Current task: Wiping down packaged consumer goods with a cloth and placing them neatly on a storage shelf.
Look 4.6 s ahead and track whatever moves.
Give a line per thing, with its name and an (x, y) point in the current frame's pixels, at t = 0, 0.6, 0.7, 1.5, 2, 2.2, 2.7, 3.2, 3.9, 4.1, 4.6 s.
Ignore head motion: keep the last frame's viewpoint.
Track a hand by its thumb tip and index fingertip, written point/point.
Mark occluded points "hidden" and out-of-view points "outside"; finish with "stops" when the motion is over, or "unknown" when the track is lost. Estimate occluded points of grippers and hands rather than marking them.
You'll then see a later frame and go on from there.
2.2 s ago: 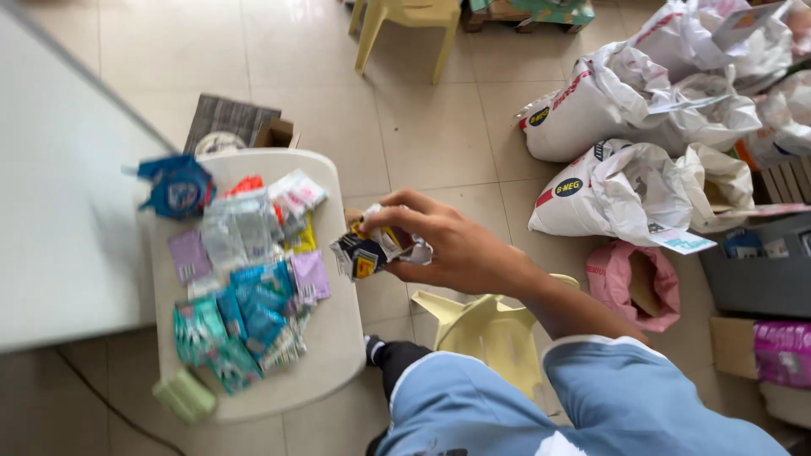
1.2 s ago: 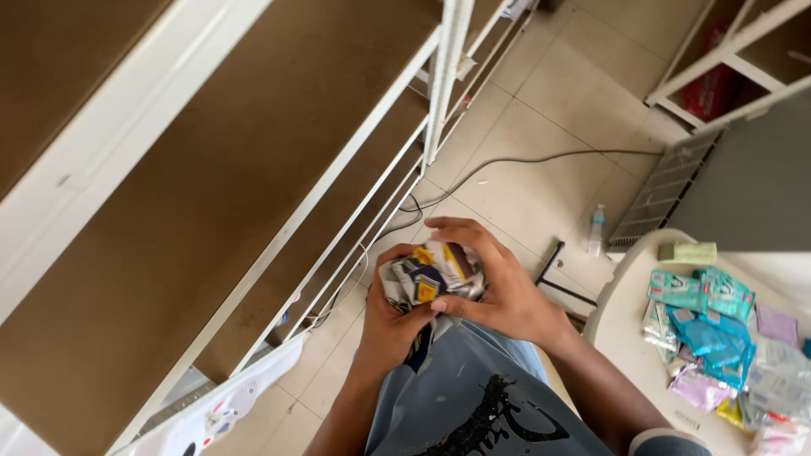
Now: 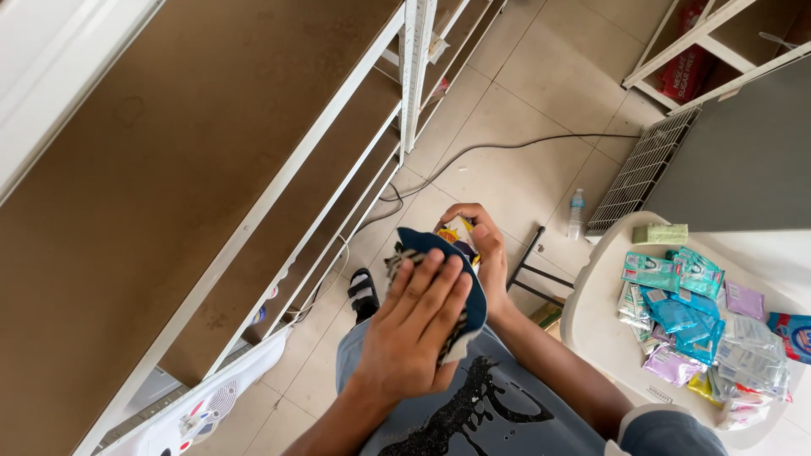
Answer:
bundle of black, white and yellow sachets: (456, 243) (455, 248) (455, 246) (446, 301) (438, 259) (449, 252) (456, 250) (458, 243) (462, 223) (456, 238) hidden
blue, grey and striped cloth: (440, 289) (428, 278) (439, 288) (428, 345) (429, 332) (437, 325) (421, 244) (413, 236) (436, 253) (408, 233) (405, 221)
left hand: (452, 331)/(458, 273) (441, 322)/(446, 265) (453, 330)/(462, 276) (399, 277)/(429, 274) (404, 278)/(419, 259) (405, 289)/(425, 280) (443, 284)/(429, 227) (449, 281)/(444, 223) (457, 298)/(461, 243) (449, 271)/(439, 218) (442, 281)/(442, 216)
right hand: (481, 229)/(450, 224) (480, 238)/(447, 228) (486, 242)/(447, 232) (469, 293)/(438, 269) (431, 304)/(459, 221) (451, 282)/(466, 207) (482, 217)/(446, 212) (475, 206)/(443, 207) (482, 202)/(440, 208) (471, 210)/(442, 209) (457, 210)/(413, 209)

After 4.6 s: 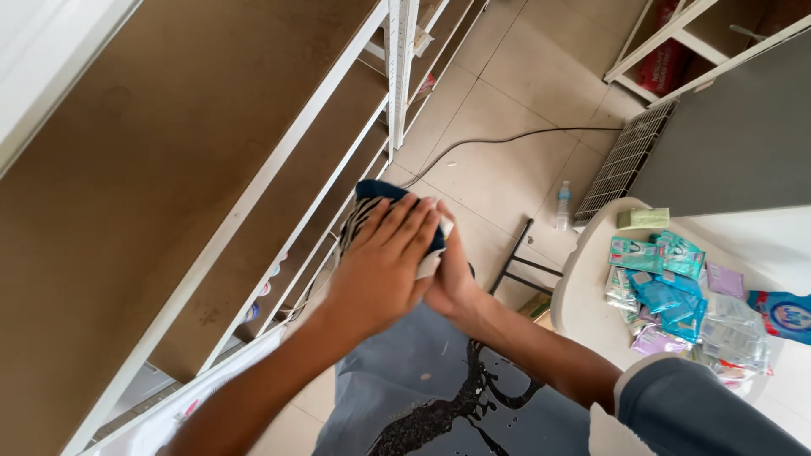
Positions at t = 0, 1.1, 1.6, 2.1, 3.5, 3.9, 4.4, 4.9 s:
bundle of black, white and yellow sachets: hidden (434, 233) (439, 229) (451, 237) (441, 239) (442, 213) (441, 233) (441, 229)
blue, grey and striped cloth: (393, 220) (419, 300) (422, 295) (367, 269) (413, 240) (426, 251) (419, 245) (413, 230)
left hand: (432, 280)/(431, 214) (395, 235)/(410, 216) (422, 262)/(407, 221) (375, 269)/(375, 242) (422, 260)/(414, 209) (446, 296)/(455, 242) (442, 277)/(427, 221) (448, 269)/(444, 218)
right hand: (445, 207)/(401, 207) (468, 203)/(444, 198) (465, 219)/(457, 195) (482, 217)/(459, 210) (464, 210)/(434, 209) (469, 200)/(418, 209) (458, 205)/(412, 211) (456, 200)/(408, 209)

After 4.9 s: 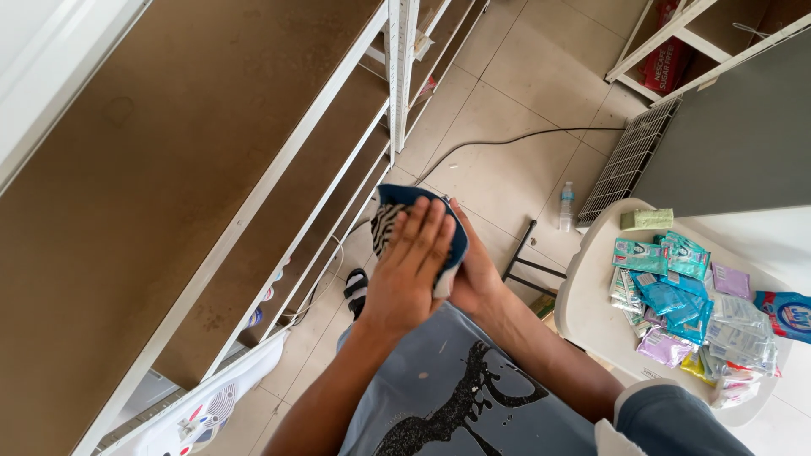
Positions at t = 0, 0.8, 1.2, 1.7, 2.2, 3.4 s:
bundle of black, white and yellow sachets: (446, 231) (447, 225) (418, 231) (441, 264) (453, 245) (441, 201)
blue, grey and striped cloth: (418, 231) (402, 242) (422, 302) (431, 334) (360, 264) (435, 255)
left hand: (453, 270)/(449, 219) (403, 262)/(414, 234) (384, 240)/(410, 232) (404, 258)/(431, 257) (352, 265)/(357, 250) (461, 303)/(459, 248)
right hand: (461, 202)/(413, 210) (474, 195)/(438, 200) (418, 274)/(432, 215) (443, 293)/(419, 235) (482, 233)/(449, 210) (471, 196)/(434, 187)

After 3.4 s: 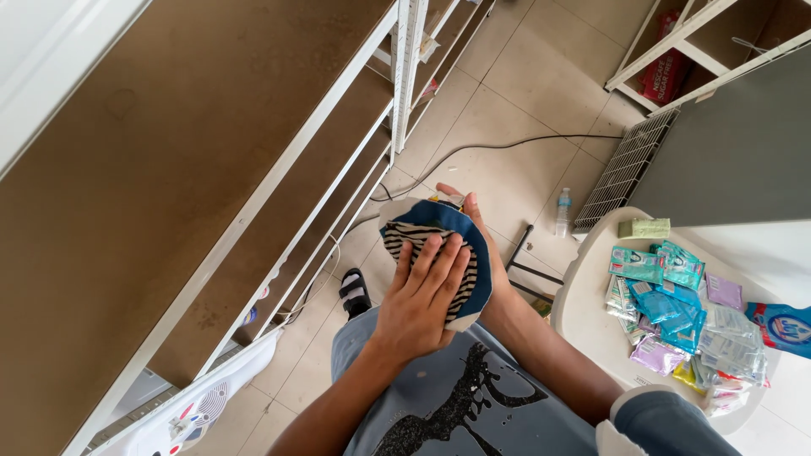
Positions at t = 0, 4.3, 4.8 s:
pack of pink cotton swabs: (725, 400) (636, 394) (647, 423)
right hand: (476, 197)/(438, 187) (624, 393)/(648, 411) (655, 437)/(664, 441)

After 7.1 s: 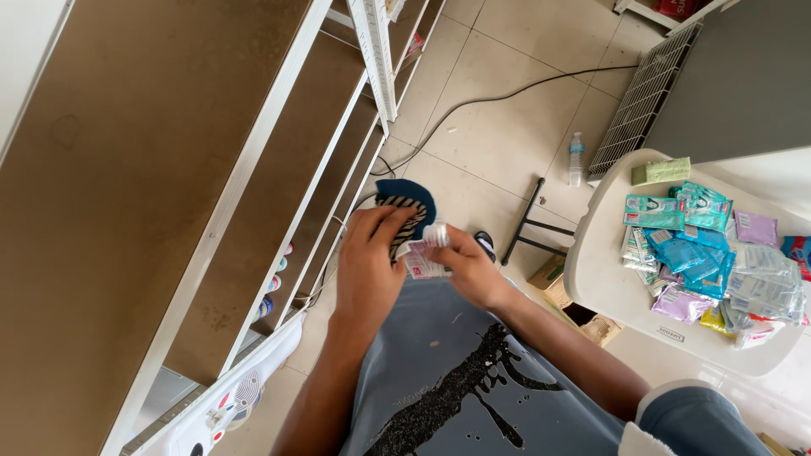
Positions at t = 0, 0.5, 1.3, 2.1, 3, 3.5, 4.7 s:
blue, grey and striped cloth: (405, 210) (414, 218) (406, 219) (426, 226) (384, 217) (424, 227) (372, 244)
pack of pink cotton swabs: (427, 252) (430, 261) (426, 257) (433, 269) (441, 254) (438, 269) (454, 232)
left hand: (400, 253)/(410, 212) (405, 258)/(417, 219) (398, 258)/(410, 221) (416, 264)/(430, 226) (383, 251)/(390, 217) (416, 263)/(432, 225) (349, 248)/(352, 227)
right hand: (430, 252)/(417, 239) (431, 252)/(418, 238) (431, 257)/(419, 247) (433, 260)/(421, 244) (447, 266)/(421, 222) (439, 260)/(427, 252) (452, 231)/(453, 222)

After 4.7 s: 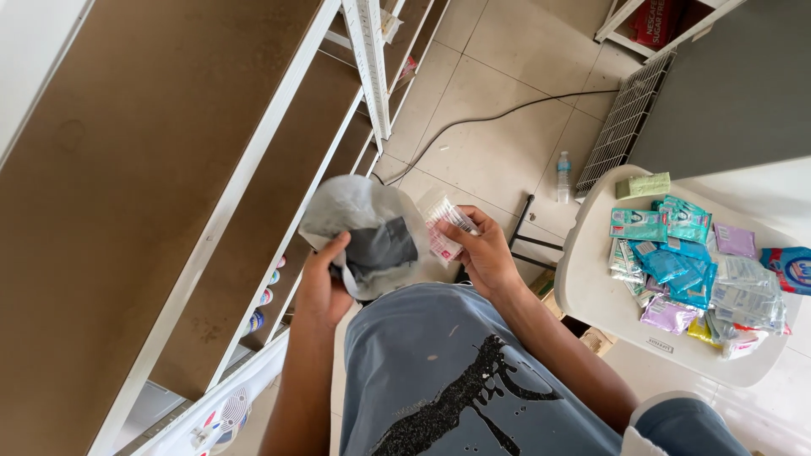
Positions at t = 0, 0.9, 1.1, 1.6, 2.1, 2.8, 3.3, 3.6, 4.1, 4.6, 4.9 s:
blue, grey and striped cloth: (365, 237) (291, 228) (287, 234) (405, 230) (412, 214) (433, 218) (446, 224) (428, 213) (442, 222) (448, 230) (413, 198)
pack of pink cotton swabs: (447, 227) (449, 237) (445, 236) (446, 242) (444, 249) (449, 251) (452, 252) (454, 252) (449, 248) (445, 244) (442, 242)
left hand: (342, 240)/(345, 218) (278, 240)/(277, 221) (292, 247)/(283, 223) (418, 236)/(406, 219) (427, 242)/(415, 213) (450, 248)/(437, 222) (455, 253)/(449, 226) (443, 244)/(432, 215) (455, 251)/(444, 225) (458, 259)/(455, 231) (424, 224)/(411, 197)
right hand: (446, 225)/(446, 216) (455, 236)/(442, 209) (452, 243)/(436, 211) (444, 255)/(428, 215) (471, 223)/(424, 218) (472, 225)/(431, 222) (488, 219)/(445, 214) (486, 215)/(425, 219) (494, 204)/(431, 191) (494, 202)/(426, 189) (477, 211)/(419, 211)

